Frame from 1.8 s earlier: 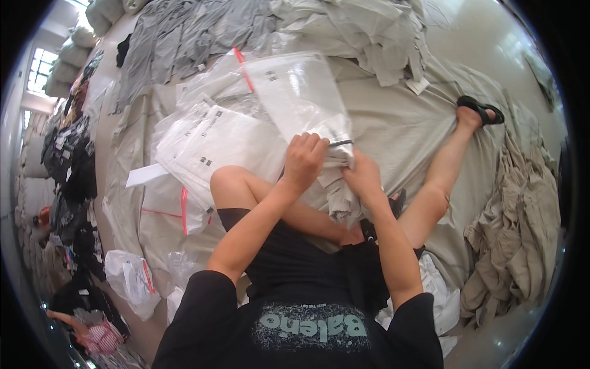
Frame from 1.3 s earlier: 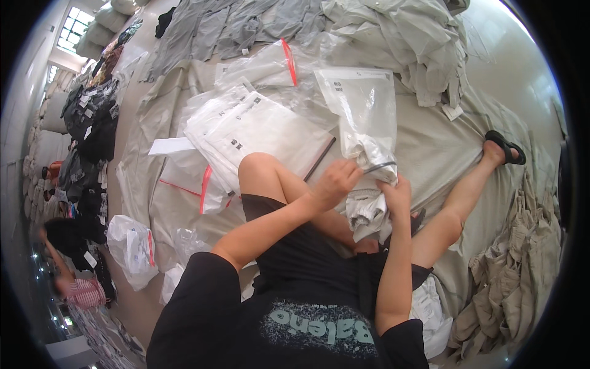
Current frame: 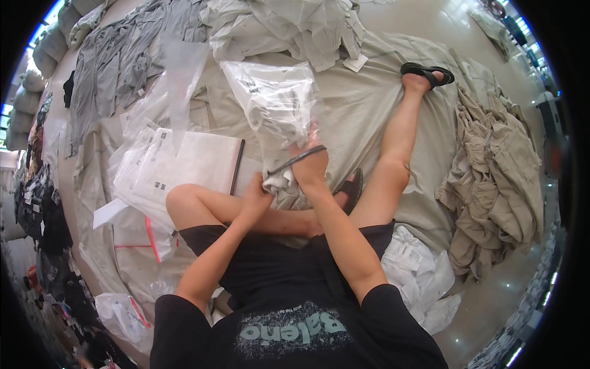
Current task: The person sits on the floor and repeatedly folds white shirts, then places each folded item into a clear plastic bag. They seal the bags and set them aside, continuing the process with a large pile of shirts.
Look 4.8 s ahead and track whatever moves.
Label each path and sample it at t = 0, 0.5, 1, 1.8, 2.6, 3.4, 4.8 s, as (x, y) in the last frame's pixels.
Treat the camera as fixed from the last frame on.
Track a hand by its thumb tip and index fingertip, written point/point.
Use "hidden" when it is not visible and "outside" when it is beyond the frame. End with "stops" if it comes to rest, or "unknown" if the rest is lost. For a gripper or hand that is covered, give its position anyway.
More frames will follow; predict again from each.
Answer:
white shirt: (279, 134) (284, 124) (270, 122) (274, 124) (284, 131) (281, 135) (194, 222)
clear plastic bag with black zipper: (277, 118) (284, 119) (270, 122) (274, 124) (280, 129) (277, 133) (193, 220)
left hand: (273, 187)/(267, 174) (272, 172)/(267, 162) (275, 177)/(266, 175) (279, 182)/(273, 182) (247, 126)/(256, 129) (257, 141)/(256, 137) (167, 226)/(175, 213)
right hand: (288, 141)/(310, 119) (308, 147)/(308, 130) (272, 163)/(267, 141) (264, 152)/(255, 132) (282, 137)/(286, 123) (278, 128)/(278, 107) (193, 241)/(185, 206)

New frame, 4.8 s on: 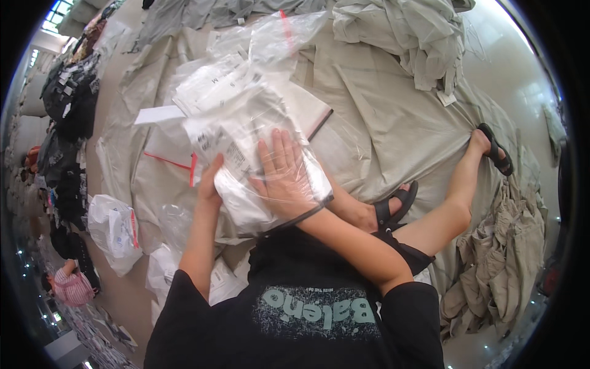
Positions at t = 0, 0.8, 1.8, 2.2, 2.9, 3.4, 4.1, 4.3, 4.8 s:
white shirt: (258, 161) (270, 145) (269, 144) (267, 145) (305, 98) (355, 134) (368, 139) (366, 127) (381, 141)
clear plastic bag with black zipper: (258, 159) (270, 148) (269, 144) (267, 145) (306, 93) (356, 126) (367, 134) (367, 123) (379, 142)
left hand: (223, 153)/(235, 145) (265, 213)/(247, 194) (256, 215)/(252, 212) (243, 211)/(239, 213) (223, 44)/(224, 39) (305, 64)/(306, 54) (377, 104)/(377, 98) (342, 69)/(342, 64) (318, 137)/(322, 131)
right hand: (254, 179)/(265, 141) (270, 228)/(264, 202) (277, 219)/(288, 177) (303, 243)/(299, 224) (381, 100)/(381, 87) (409, 133)/(405, 121) (424, 135)/(422, 131) (429, 124)/(426, 120) (419, 175)/(417, 164)

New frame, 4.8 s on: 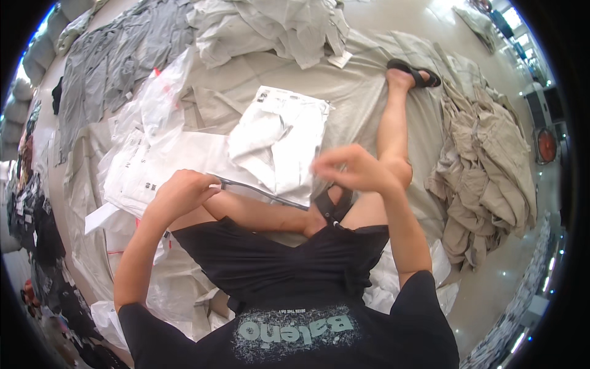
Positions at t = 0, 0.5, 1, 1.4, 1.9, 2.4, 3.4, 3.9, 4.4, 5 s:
white shirt: (278, 146) (285, 152) (285, 146) (285, 138) (457, 268) (463, 315) stops
clear plastic bag with black zipper: (277, 148) (285, 152) (285, 146) (285, 138) (457, 268) (463, 315) stops
white shirt: hidden hidden hidden hidden hidden hidden (270, 1) (258, 54) (238, 128) (229, 139)
left hand: (215, 178)/(215, 171) (277, 141)/(274, 119) (252, 136)/(247, 140) (238, 99)/(249, 104) (261, 152)/(262, 145) (229, 118)/(227, 115) (201, 176)/(205, 179) (197, 103)/(216, 96) (149, 108)/(175, 96) (222, 210)/(225, 194)
right hand: (324, 160)/(317, 150) (285, 128)/(291, 108) (297, 144)/(311, 127) (329, 153)/(320, 143) (487, 298)/(483, 294) (457, 222)/(457, 214) (283, 18)/(292, 24) (220, 143)/(222, 142) (260, 175)/(282, 144) (271, 186)/(269, 172)

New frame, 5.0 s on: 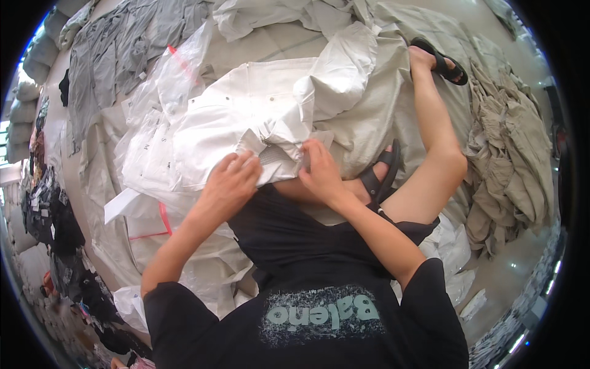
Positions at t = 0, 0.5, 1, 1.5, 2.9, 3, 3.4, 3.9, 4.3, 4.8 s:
white shirt: (258, 115) (265, 114) (267, 112) (261, 106) (302, 77) (304, 81) (304, 82) (301, 78) (327, 66) (339, 81)
left hand: (254, 191)/(257, 174) (255, 186)/(245, 182) (240, 181)/(229, 179) (200, 167)/(197, 149) (239, 108)/(222, 105) (236, 118)/(218, 119) (205, 110)/(191, 110) (174, 84)/(168, 81) (376, 71)/(382, 46) (305, 114)/(303, 98)
right hand: (304, 164)/(302, 149) (292, 95)/(296, 80) (312, 160)/(316, 150) (316, 113)/(311, 99) (352, 77)/(356, 56) (357, 81)/(363, 65) (277, 70)/(273, 53) (255, 70)/(266, 52) (374, 73)/(352, 69) (378, 103)/(381, 103)

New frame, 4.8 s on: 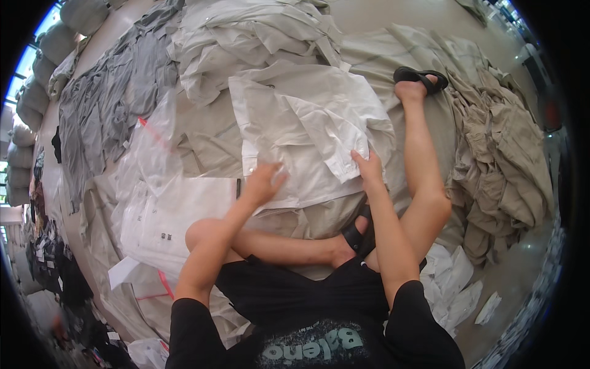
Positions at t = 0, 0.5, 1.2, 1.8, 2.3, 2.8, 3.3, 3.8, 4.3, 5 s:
white shirt: (309, 134) (308, 144) (303, 144) (284, 149) (280, 149) (276, 156) (273, 160) (276, 158) (272, 147) (282, 182)
left hand: (279, 177)/(275, 160) (252, 106)/(252, 96) (297, 154)/(293, 131) (252, 134)/(261, 140) (253, 113)/(235, 112) (264, 94)/(250, 95) (252, 131)/(246, 126) (285, 148)/(277, 127) (290, 180)/(288, 161) (238, 176)/(245, 183)
right hand: (351, 150)/(355, 147) (302, 199)/(318, 172) (357, 152)/(373, 138) (262, 183)/(266, 158) (326, 159)/(338, 121) (278, 229)/(274, 202) (283, 154)/(294, 146) (305, 106)/(313, 100) (270, 68)/(268, 65) (323, 162)/(327, 154)

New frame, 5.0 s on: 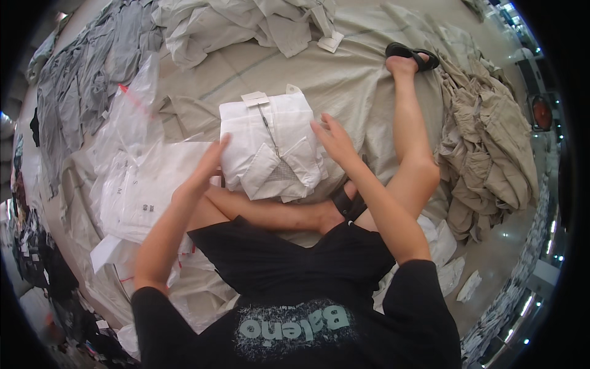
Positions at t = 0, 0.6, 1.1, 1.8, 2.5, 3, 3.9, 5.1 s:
white shirt: (271, 146) (267, 154) (269, 146) (273, 137) (276, 139) (277, 129) (329, 138) (293, 203)
clear plastic bag with black zipper: (168, 177) (168, 177) (168, 177) (168, 177) (168, 177) (168, 177) (197, 168) (117, 250)
left hand: (226, 138)/(231, 146) (234, 140)/(227, 151) (245, 143)/(223, 148) (251, 141)/(247, 147) (265, 152)/(248, 143) (285, 157)/(277, 148) (210, 130)/(211, 131) (131, 260)/(127, 260)
right hand: (315, 125)/(319, 118) (275, 101)/(290, 95) (265, 103)/(278, 87) (268, 153)/(279, 124) (295, 139)/(295, 130) (267, 144)/(280, 125) (328, 147)/(323, 132) (315, 228)/(296, 181)

